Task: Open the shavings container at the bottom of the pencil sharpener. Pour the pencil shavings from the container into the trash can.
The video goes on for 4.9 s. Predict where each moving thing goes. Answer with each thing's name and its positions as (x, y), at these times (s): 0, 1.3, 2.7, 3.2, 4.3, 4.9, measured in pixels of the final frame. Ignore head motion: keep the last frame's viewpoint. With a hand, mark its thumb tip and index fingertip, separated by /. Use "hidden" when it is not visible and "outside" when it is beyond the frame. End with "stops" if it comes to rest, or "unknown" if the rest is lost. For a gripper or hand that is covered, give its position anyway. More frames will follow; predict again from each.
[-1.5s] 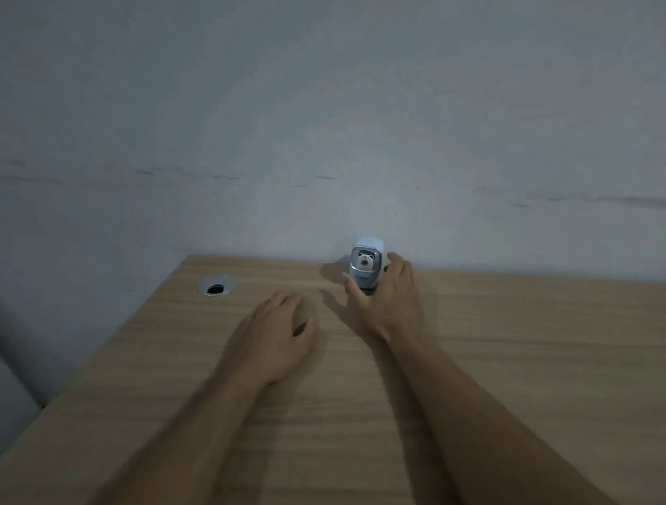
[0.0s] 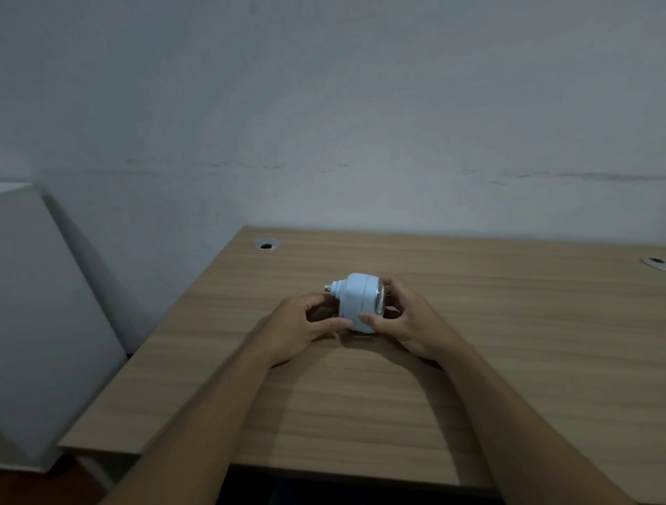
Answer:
light blue pencil sharpener: (360, 302) (371, 315) hidden hidden hidden hidden
translucent blue shavings container: hidden (316, 336) outside outside outside outside
left hand: (351, 322)/(347, 301) (300, 347)/(303, 314) outside outside outside outside
right hand: (361, 317)/(367, 285) (367, 328)/(379, 291) outside outside outside outside

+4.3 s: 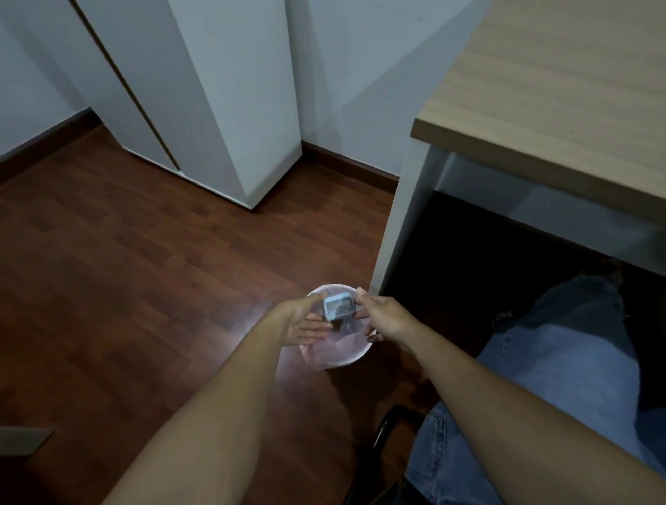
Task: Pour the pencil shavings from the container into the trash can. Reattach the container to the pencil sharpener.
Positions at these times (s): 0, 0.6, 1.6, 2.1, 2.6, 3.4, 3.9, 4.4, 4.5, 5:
translucent blue shavings container: (338, 306) (331, 294) outside outside outside outside hidden hidden hidden hidden
left hand: (328, 294)/(330, 324) (320, 309)/(314, 291) outside (649, 64)/(632, 32) outside outside outside outside outside outside
right hand: (361, 288)/(353, 300) (342, 303)/(353, 279) outside outside outside outside outside outside outside outside

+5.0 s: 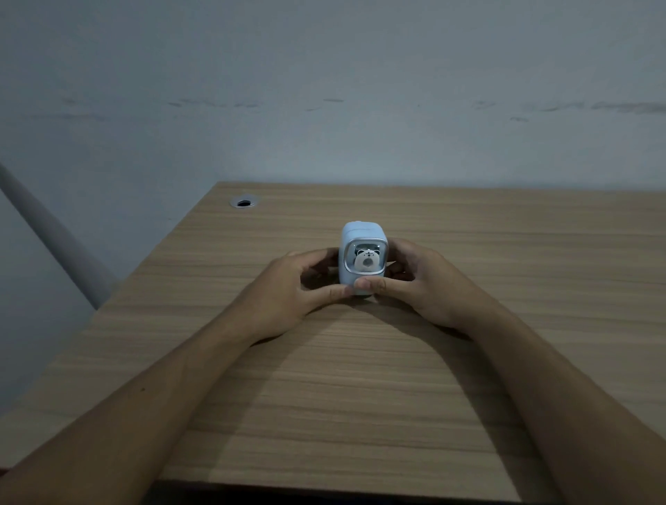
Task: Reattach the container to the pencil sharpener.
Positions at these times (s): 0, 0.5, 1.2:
light blue pencil sharpener: (363, 256) (363, 196) (365, 175)
left hand: (353, 287)/(356, 252) (356, 216)/(358, 194) (361, 193)/(361, 178)
right hand: (360, 282)/(360, 249) (352, 211)/(359, 192) (358, 188)/(363, 175)

